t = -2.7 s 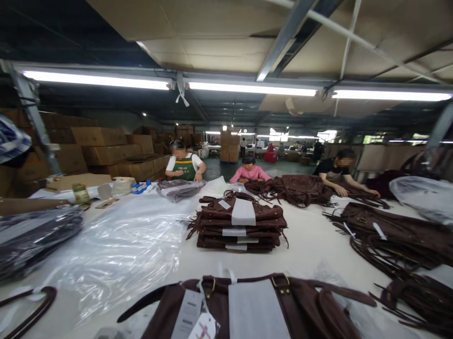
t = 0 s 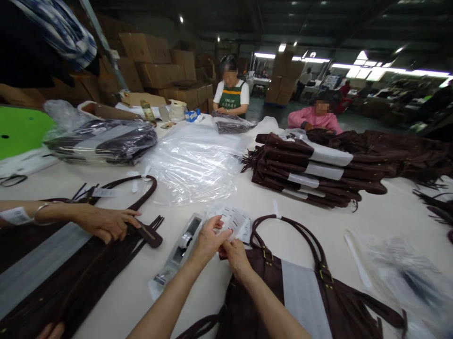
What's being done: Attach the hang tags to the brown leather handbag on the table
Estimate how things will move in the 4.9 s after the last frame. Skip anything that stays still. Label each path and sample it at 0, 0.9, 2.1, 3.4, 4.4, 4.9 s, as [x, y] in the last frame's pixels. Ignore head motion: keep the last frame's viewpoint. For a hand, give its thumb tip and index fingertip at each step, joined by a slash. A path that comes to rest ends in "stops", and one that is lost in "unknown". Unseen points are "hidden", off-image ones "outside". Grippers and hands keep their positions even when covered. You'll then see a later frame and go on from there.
white hang tag: [225, 227] [262, 201] outside [296, 281] [304, 302] [296, 286]
left hand: [226, 232]/[221, 221] [215, 252]/[216, 255] [283, 319]/[281, 328] [263, 252]/[263, 257] [274, 264]/[277, 266] [274, 267]/[277, 272]
right hand: [221, 237]/[218, 241] [251, 198]/[250, 202] [301, 337]/[294, 317] [291, 282]/[286, 266] [301, 283]/[295, 279] [298, 280]/[296, 268]

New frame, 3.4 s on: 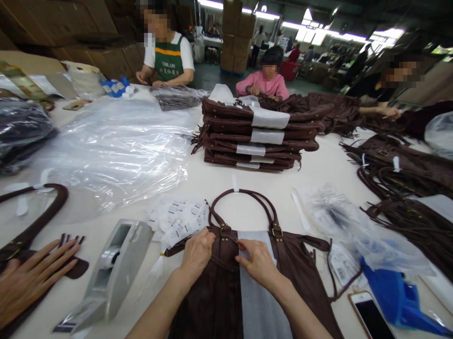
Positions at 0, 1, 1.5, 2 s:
white hang tag: [244, 256] [251, 274] [245, 260] [239, 254]
left hand: [211, 239]/[213, 244] [221, 249]/[225, 249] [223, 251]/[226, 255] [231, 250]/[236, 253]
right hand: [240, 258]/[236, 244] [249, 255]/[244, 253] [248, 252]/[246, 242] [244, 252]/[242, 255]

